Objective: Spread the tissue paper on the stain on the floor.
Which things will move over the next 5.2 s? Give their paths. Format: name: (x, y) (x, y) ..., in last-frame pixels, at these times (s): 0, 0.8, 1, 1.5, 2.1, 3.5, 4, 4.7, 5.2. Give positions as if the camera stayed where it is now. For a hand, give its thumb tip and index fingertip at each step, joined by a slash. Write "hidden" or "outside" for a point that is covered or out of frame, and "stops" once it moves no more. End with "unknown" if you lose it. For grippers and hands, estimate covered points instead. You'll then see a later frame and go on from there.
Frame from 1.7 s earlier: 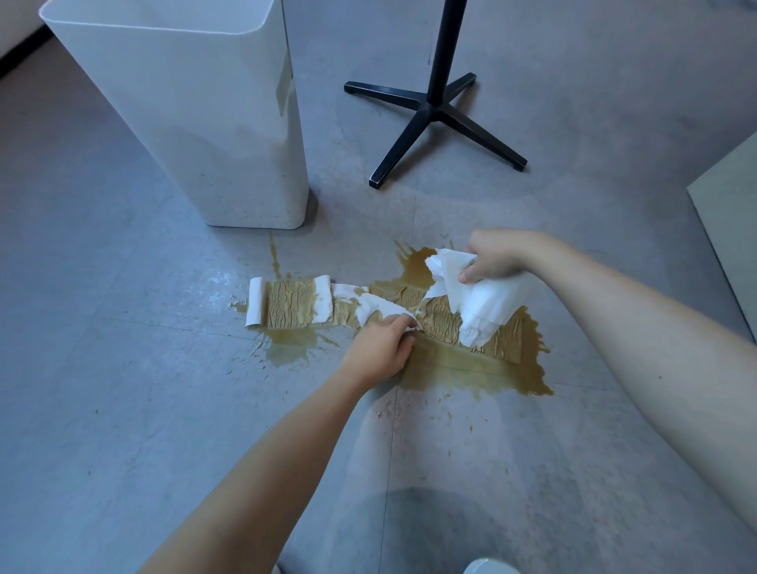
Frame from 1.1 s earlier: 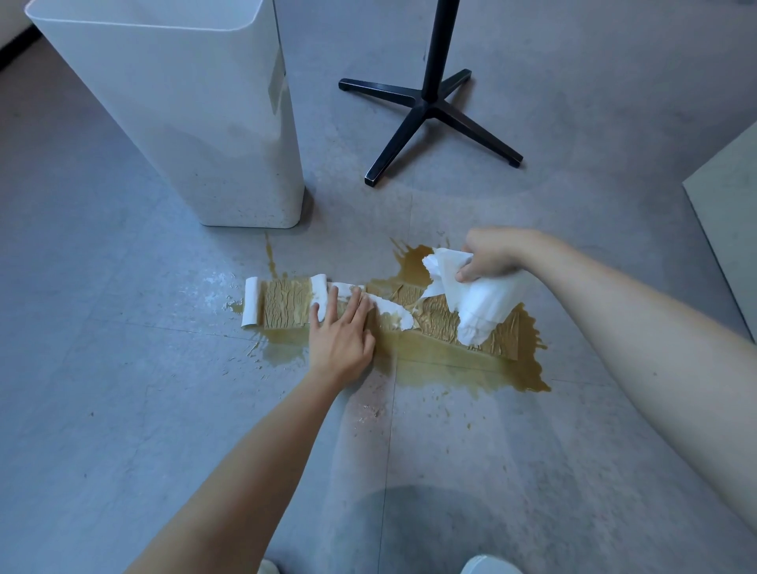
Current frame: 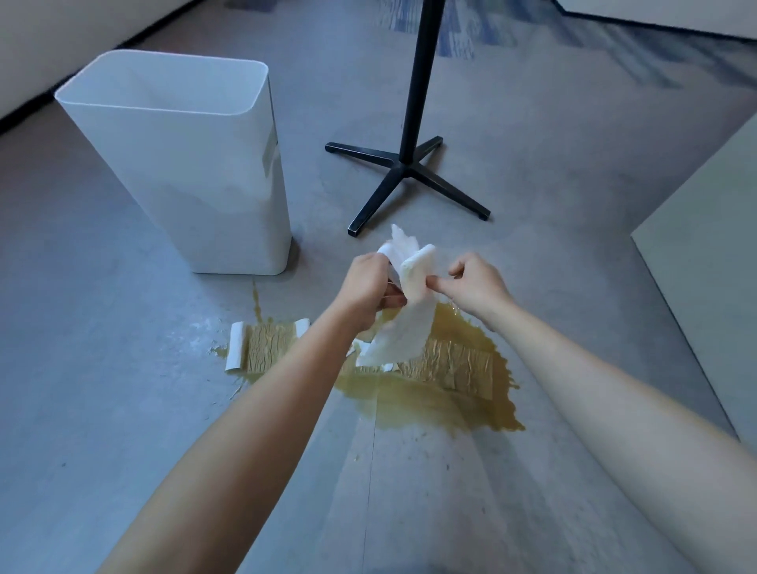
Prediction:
folded wad of white tissue paper: (408, 284) (475, 281) (484, 280) (500, 277) (486, 272) (497, 257) (481, 264) (459, 260) (487, 237)
tissue strip with a jagged end: hidden (378, 273) (389, 279) (413, 302) (405, 302) (435, 301) stops
left hand: (387, 286)/(399, 280) (333, 276)/(348, 262) (332, 278)/(350, 265) (344, 307)/(326, 291) (420, 305)/(422, 315) (421, 260)/(439, 249) (466, 284)/(478, 264) (478, 222)/(464, 228) (462, 241)/(468, 226)
right hand: (427, 276)/(450, 283) (517, 256)/(523, 253) (522, 255)/(529, 252) (524, 261)/(530, 258) (497, 253)/(496, 255) (515, 238)/(506, 229) (498, 238)/(489, 233) (446, 236)/(467, 211) (508, 199)/(508, 203)

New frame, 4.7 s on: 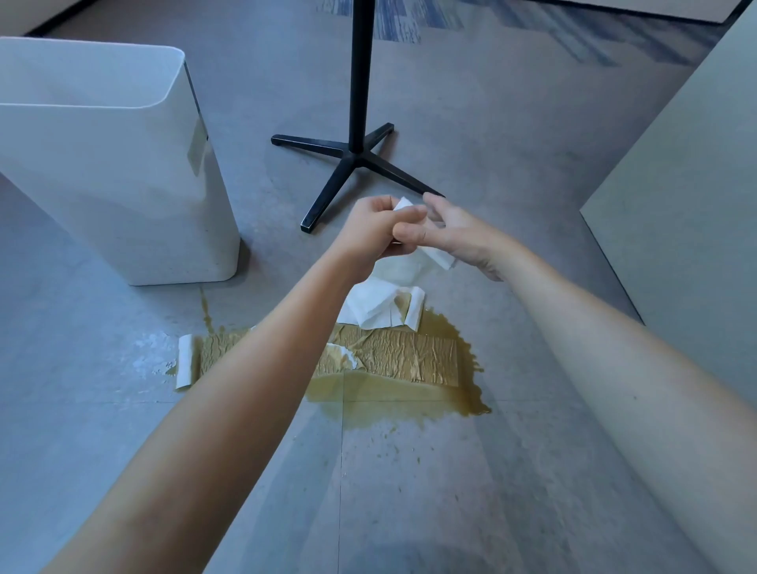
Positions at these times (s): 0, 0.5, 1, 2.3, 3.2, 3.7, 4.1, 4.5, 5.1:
folded wad of white tissue paper: (408, 254) (434, 228) (465, 241) (494, 277) (515, 293) (497, 291) (497, 290) (495, 289) (474, 275)
short torn tissue sheet: hidden hidden hidden (394, 335) (464, 331) (433, 338) (439, 342) (416, 359) (416, 359)
left hand: (423, 213)/(409, 221) (408, 235)/(415, 217) (398, 248)/(394, 279) (378, 302)/(370, 313) (406, 319)/(397, 334) (385, 322)/(373, 326) (400, 350)/(391, 317) (397, 352)/(383, 316) (406, 311)/(394, 288)
right hand: (390, 231)/(414, 202) (451, 187)/(451, 191) (510, 194)/(505, 209) (514, 232)/(521, 249) (533, 255)/(545, 270) (515, 254)/(525, 268) (514, 254)/(524, 268) (508, 253)/(520, 268) (480, 244)/(488, 256)

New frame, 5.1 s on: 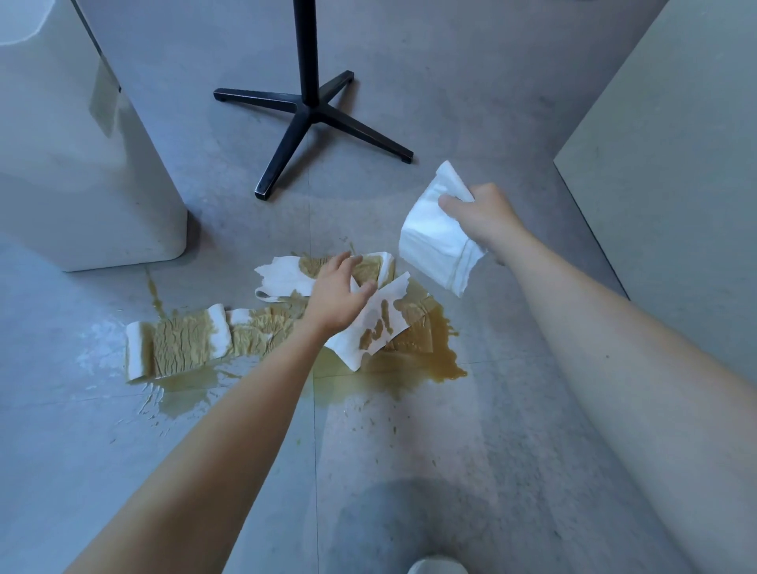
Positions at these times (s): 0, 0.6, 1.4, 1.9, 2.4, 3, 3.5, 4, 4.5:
folded wad of white tissue paper: (439, 233) (405, 239) (405, 197) (400, 210) (411, 186) (411, 203) (427, 222) (411, 221) (384, 214)
left hand: (370, 277)/(357, 253) (378, 244)/(384, 232) (350, 140)/(387, 163) (364, 233)/(365, 236) (409, 214)/(416, 193) (392, 229)/(397, 227) (393, 205)/(390, 228) (377, 211)/(379, 232) (326, 211)/(323, 234)
right hand: (444, 199)/(453, 212) (436, 215)/(437, 216) (416, 183)/(403, 172) (434, 181)/(429, 171) (377, 157)/(376, 180) (422, 172)/(418, 173) (455, 177)/(457, 195) (444, 178)/(445, 196) (395, 175)/(406, 196)

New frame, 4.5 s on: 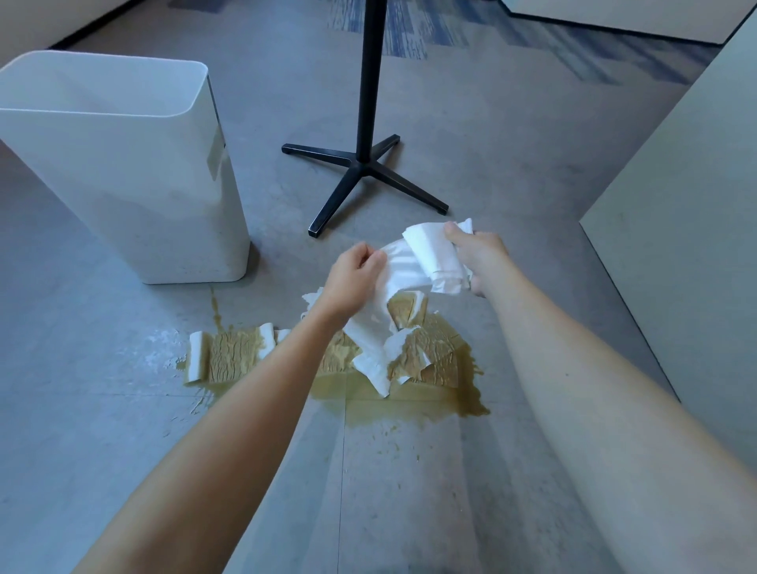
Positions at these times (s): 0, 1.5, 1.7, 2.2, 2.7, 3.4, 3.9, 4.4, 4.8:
folded wad of white tissue paper: (428, 257) (462, 249) (554, 237) (438, 247) (458, 293) (441, 319) (412, 325) (466, 347) (456, 336)
long white tissue strip: hidden (407, 278) (356, 303) (378, 286) (393, 343) (396, 378) (392, 363) (399, 385) (401, 395)
left hand: (381, 250)/(377, 269) (376, 257)/(372, 268) (306, 278)/(302, 290) (389, 278)/(390, 261) (377, 354)/(374, 337) (359, 382)/(346, 372) (385, 341)/(374, 334) (365, 378)/(356, 376) (351, 389)/(342, 385)
right hand: (440, 225)/(447, 243) (499, 227)/(499, 231) (572, 241)/(573, 234) (416, 272)/(411, 260) (468, 314)/(477, 308) (441, 336)/(440, 335) (416, 359)/(423, 341) (473, 371)/(483, 361) (471, 354)/(473, 348)

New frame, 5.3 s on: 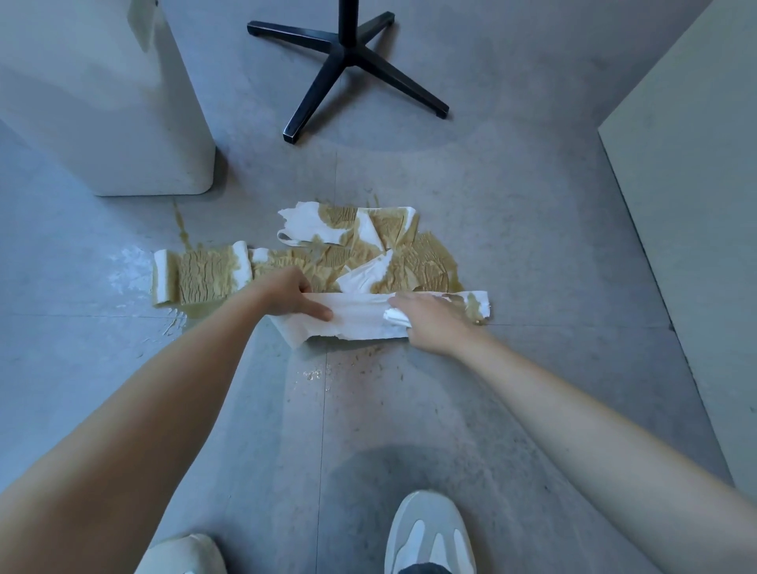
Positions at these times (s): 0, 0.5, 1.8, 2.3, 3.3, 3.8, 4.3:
folded wad of white tissue paper: (399, 316) (489, 282) (528, 311) (508, 292) (413, 282) (390, 280) (414, 284)
long white tissue strip: (373, 316) (367, 312) (378, 328) (372, 321) (343, 319) (361, 322) (379, 324)
left hand: (332, 317)/(294, 302) (319, 295)/(309, 295) (323, 303)/(315, 315) (311, 294)/(303, 306) (257, 304)/(247, 296) (290, 299)/(280, 297) (332, 308)/(323, 304)
right hand: (418, 321)/(391, 302) (490, 297)/(494, 294) (512, 332)/(525, 326) (501, 310)/(517, 309) (413, 298)/(426, 296) (389, 295)/(404, 291) (413, 299)/(427, 296)

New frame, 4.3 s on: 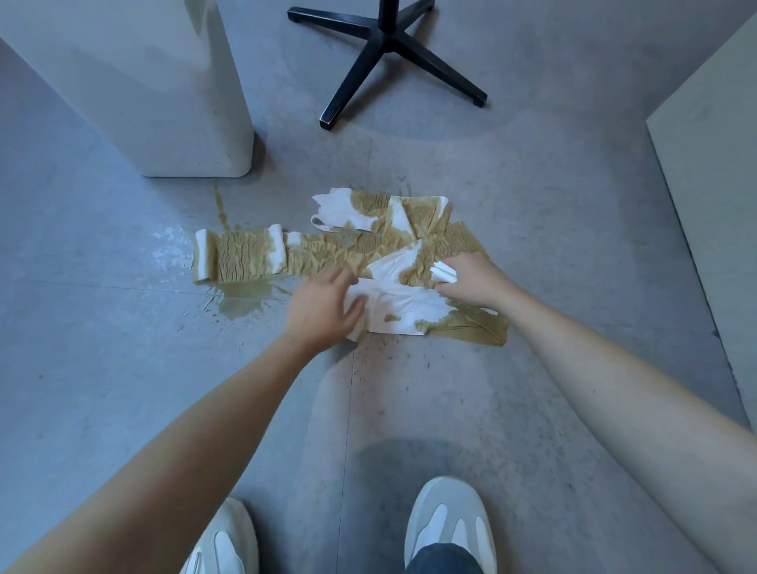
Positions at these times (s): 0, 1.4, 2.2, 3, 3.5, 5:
folded wad of white tissue paper: (445, 272) (432, 281) (426, 279) (426, 280) (429, 281) (391, 267)
long white tissue strip: (408, 310) (401, 309) (401, 309) (399, 309) (381, 305) (379, 308)
left hand: (363, 292)/(353, 288) (388, 335)/(371, 294) (362, 324)/(339, 285) (345, 332)/(338, 335) (269, 297)/(266, 302) (334, 314)/(316, 274)
right hand: (443, 288)/(458, 285) (431, 292)/(447, 290) (426, 292)/(443, 291) (425, 291)/(443, 290) (428, 293)/(445, 291) (396, 274)/(409, 276)

